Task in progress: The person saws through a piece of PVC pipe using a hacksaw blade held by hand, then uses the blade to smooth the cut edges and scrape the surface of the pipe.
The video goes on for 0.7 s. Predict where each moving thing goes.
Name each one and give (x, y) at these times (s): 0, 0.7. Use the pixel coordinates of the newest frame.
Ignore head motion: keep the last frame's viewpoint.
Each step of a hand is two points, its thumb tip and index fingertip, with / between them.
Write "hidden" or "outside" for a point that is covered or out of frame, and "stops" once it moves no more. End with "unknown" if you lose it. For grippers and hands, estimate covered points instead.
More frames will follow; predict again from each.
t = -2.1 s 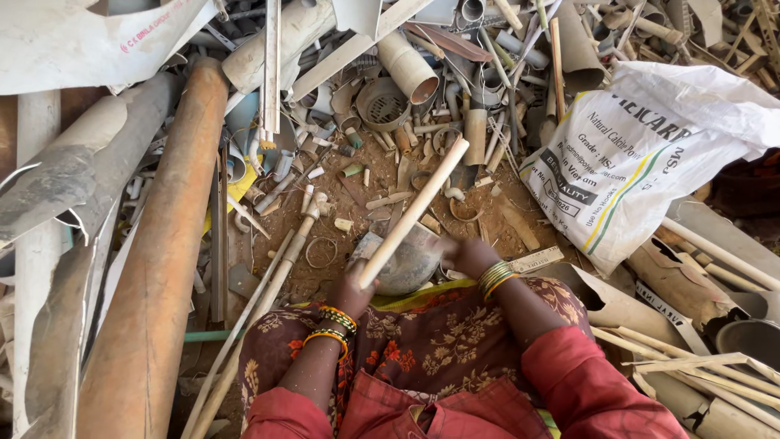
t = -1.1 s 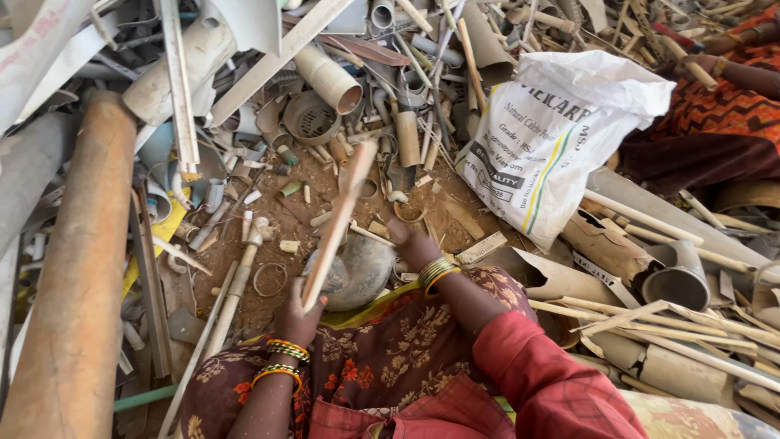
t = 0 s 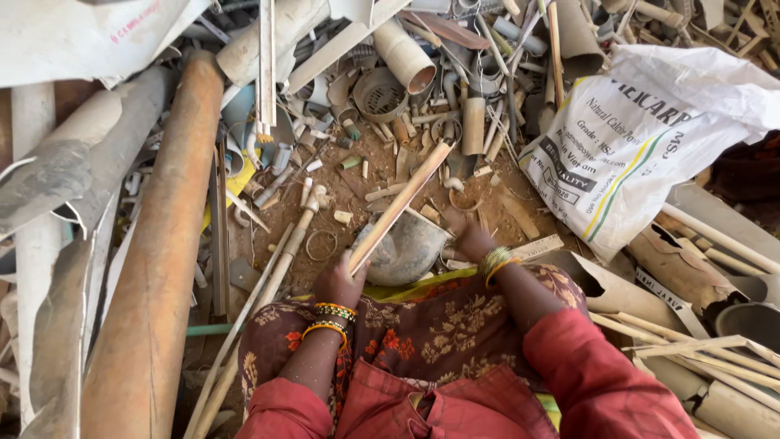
red hacksaw blade: (402, 229) (487, 159)
left hand: (366, 262)/(350, 251) (373, 269)/(363, 263)
right hand: (451, 238)/(456, 238) (458, 222)/(459, 212)

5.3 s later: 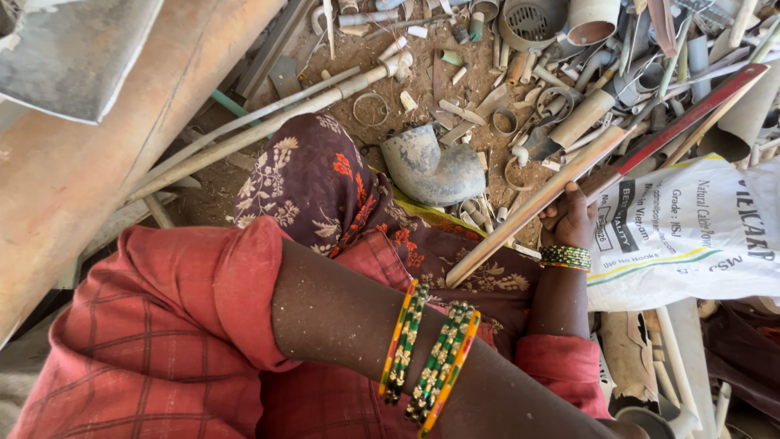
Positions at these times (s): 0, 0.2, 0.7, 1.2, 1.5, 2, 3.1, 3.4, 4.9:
cream PVC pipe piece: (536, 205) (527, 212) (503, 220) (443, 134) (442, 151) (453, 159) (492, 179) (473, 144) (487, 157)
red hacksaw blade: (673, 132) (655, 139) (634, 192) (538, 156) (417, 150) (418, 173) (413, 192) (400, 172) hidden
right hand: (571, 186)/(574, 180) (559, 191)/(564, 186) (550, 202)/(543, 201) (512, 208)/(542, 196) (447, 226)/(460, 200) (453, 219)/(458, 200) (487, 212)/(486, 194) (448, 228)/(455, 202) (512, 213)/(526, 201)

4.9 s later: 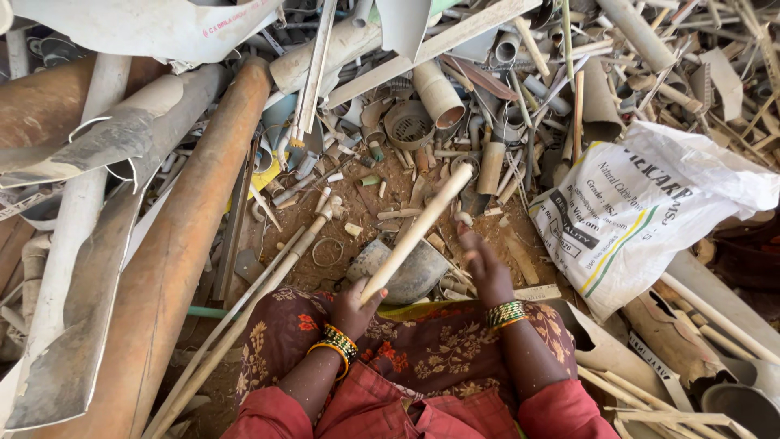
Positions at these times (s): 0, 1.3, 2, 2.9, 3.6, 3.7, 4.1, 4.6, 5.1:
cream PVC pipe piece: (416, 233) (409, 234) (402, 241) (400, 230) (412, 235) (411, 236) (414, 236) (414, 238) (406, 235)
left hand: (385, 291)/(376, 284) (383, 289)/(373, 282) (385, 294)/(376, 286) (383, 295)/(372, 280) (378, 294)/(368, 270) (375, 293)/(366, 268) (377, 295)/(367, 270) (380, 298)/(373, 279) (376, 297)/(371, 279)
right hand: (464, 261)/(471, 244) (450, 272)/(452, 250) (441, 281)/(434, 262) (446, 281)/(446, 260) (470, 254)/(473, 242) (467, 256)/(469, 253) (475, 249)/(481, 232) (476, 252)/(480, 234) (466, 260)/(466, 242)

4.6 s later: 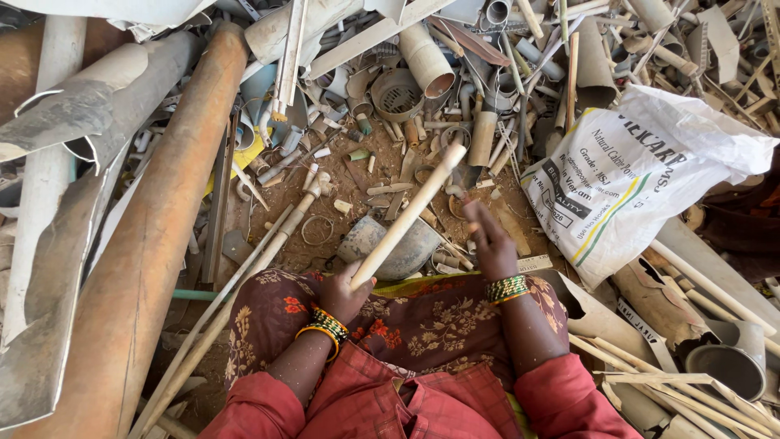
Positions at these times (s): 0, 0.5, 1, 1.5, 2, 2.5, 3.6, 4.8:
right hand: (470, 228)/(475, 210) (460, 237)/(461, 219) (470, 226)/(476, 205) (470, 223)/(473, 204) (465, 230)/(468, 209) (466, 231)/(472, 214) (443, 260)/(435, 243) (453, 250)/(453, 238)

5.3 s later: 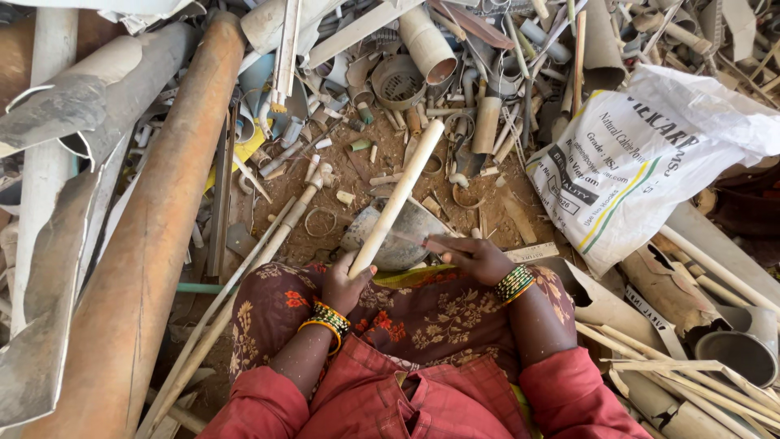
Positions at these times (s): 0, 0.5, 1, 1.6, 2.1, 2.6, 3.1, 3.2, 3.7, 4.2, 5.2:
cream PVC pipe piece: (396, 199) (399, 199) (400, 201) (400, 199) (397, 200) (391, 198) (389, 202) (387, 202) (391, 203) (423, 217) (456, 249)
red hacksaw blade: hidden (424, 181) (418, 167) hidden hidden hidden hidden hidden hidden hidden (590, 163)
left hand: (376, 266)/(369, 253) (375, 267)/(370, 254) (374, 268)/(370, 255) (376, 269)/(370, 254) (365, 271)/(358, 239) (365, 258)/(353, 244) (366, 264)/(350, 244) (363, 265)/(349, 243) (351, 264)/(348, 242) (361, 269)/(359, 248) (400, 289)/(398, 259)
right hand: (450, 245)/(444, 226) (460, 232)/(459, 207) (459, 231)/(462, 204) (457, 236)/(455, 221) (449, 246)/(447, 227) (458, 230)/(460, 212) (461, 229)/(465, 212) (454, 239)/(454, 220) (449, 251)/(450, 242) (446, 248)/(444, 233) (528, 210)/(538, 205)

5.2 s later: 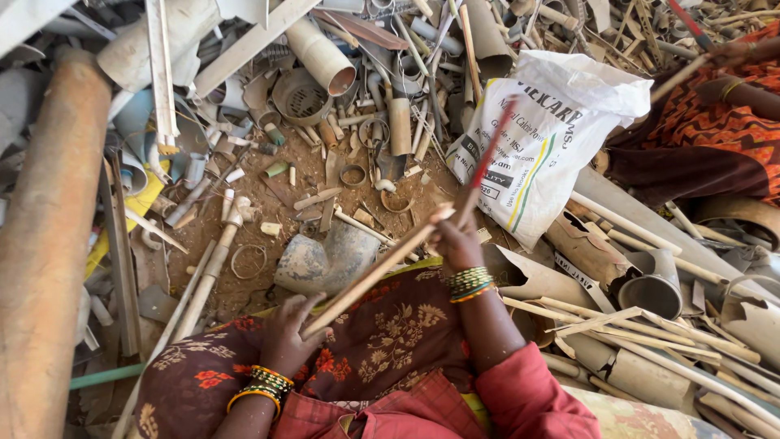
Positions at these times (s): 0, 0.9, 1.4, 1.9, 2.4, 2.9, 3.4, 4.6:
red hacksaw blade: (485, 162) hidden hidden hidden (356, 216) (355, 219) (355, 222) (402, 221)
left hand: (326, 327)/(317, 296) (310, 319)/(303, 306) (300, 325)/(293, 315) (301, 316)/(295, 307) (316, 358)/(314, 371) (318, 342)/(318, 353) (318, 337)/(318, 343) (322, 336)/(323, 335)

